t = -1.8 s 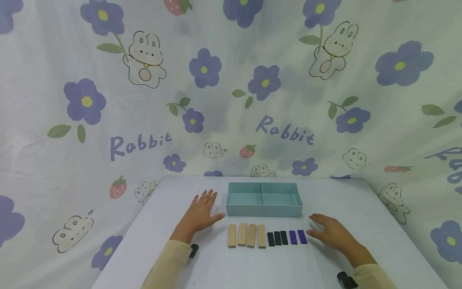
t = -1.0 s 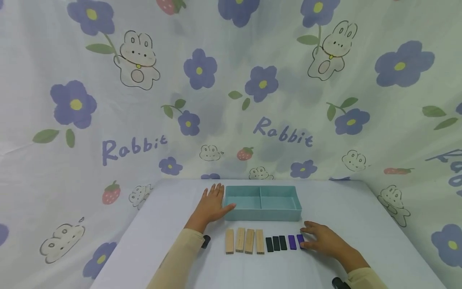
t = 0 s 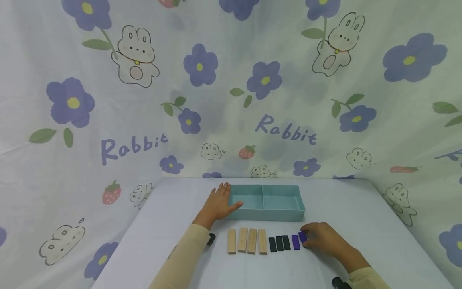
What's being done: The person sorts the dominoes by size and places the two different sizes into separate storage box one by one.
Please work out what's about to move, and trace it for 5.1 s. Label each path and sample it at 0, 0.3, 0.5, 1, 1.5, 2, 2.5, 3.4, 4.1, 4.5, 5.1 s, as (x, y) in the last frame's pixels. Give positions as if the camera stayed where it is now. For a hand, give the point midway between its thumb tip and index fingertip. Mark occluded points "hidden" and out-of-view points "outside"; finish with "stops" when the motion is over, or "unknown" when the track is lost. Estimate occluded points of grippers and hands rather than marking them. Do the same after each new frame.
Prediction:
purple domino: (303, 238) (302, 238) (302, 238) (299, 226) (290, 207) (280, 198) (271, 198) (267, 202) stops
right hand: (296, 241) (295, 240) (294, 238) (291, 225) (282, 205) (273, 197) (265, 198) (262, 202) (262, 202) (261, 202) (265, 199)

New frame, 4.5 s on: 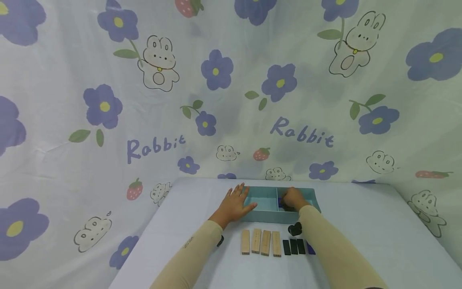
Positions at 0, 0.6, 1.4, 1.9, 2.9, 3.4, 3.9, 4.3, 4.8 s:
purple domino: (310, 249) (310, 249) (310, 249) (310, 249) (310, 249) (311, 245) (310, 245) (310, 245) (310, 237)
right hand: (276, 204) (280, 201) (292, 200) (299, 209) (305, 241) (303, 246) (303, 246) (303, 244) (304, 235)

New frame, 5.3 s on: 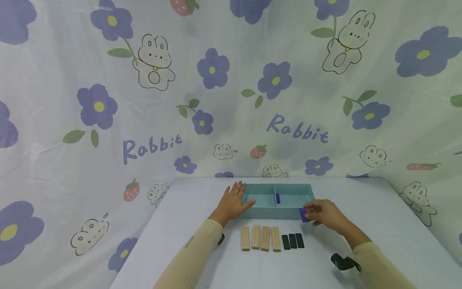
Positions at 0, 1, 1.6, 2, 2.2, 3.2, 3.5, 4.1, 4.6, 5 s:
purple domino: (305, 215) (289, 192) (283, 195) (283, 196) stops
right hand: (298, 214) (283, 191) (279, 193) (279, 196) (280, 198) (278, 199) (278, 199) (280, 198) (285, 194) (290, 195)

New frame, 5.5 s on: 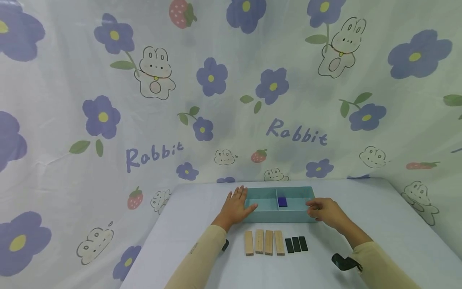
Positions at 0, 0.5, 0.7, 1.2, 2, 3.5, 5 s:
dark green domino: (303, 243) (303, 243) (303, 243) (303, 243) (304, 243) (301, 227) (293, 199)
right hand: (300, 210) (301, 228) (300, 235) (297, 244) (296, 246) (296, 225) (288, 199)

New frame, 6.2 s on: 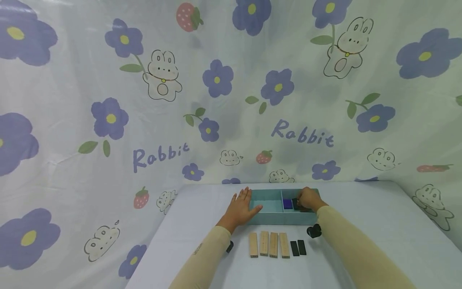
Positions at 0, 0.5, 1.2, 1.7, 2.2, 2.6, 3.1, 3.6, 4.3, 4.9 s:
right hand: (293, 206) (293, 205) (292, 205) (292, 205) (293, 203) (293, 200) (296, 203) (303, 216) (295, 243) (294, 248)

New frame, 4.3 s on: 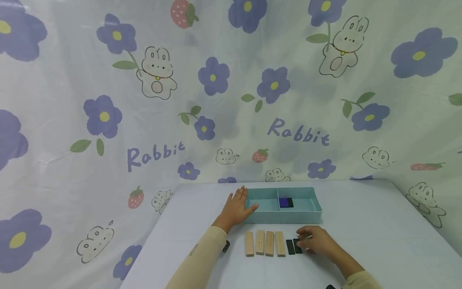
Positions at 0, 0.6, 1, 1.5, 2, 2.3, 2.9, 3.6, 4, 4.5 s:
dark green domino: (297, 246) (297, 245) (296, 245) (297, 245) (299, 244) (299, 242) (301, 236) (302, 222) (305, 214) (307, 202)
right hand: (290, 241) (290, 247) (290, 248) (291, 246) (293, 243) (292, 239) (294, 235) (296, 221) (298, 212) (300, 200)

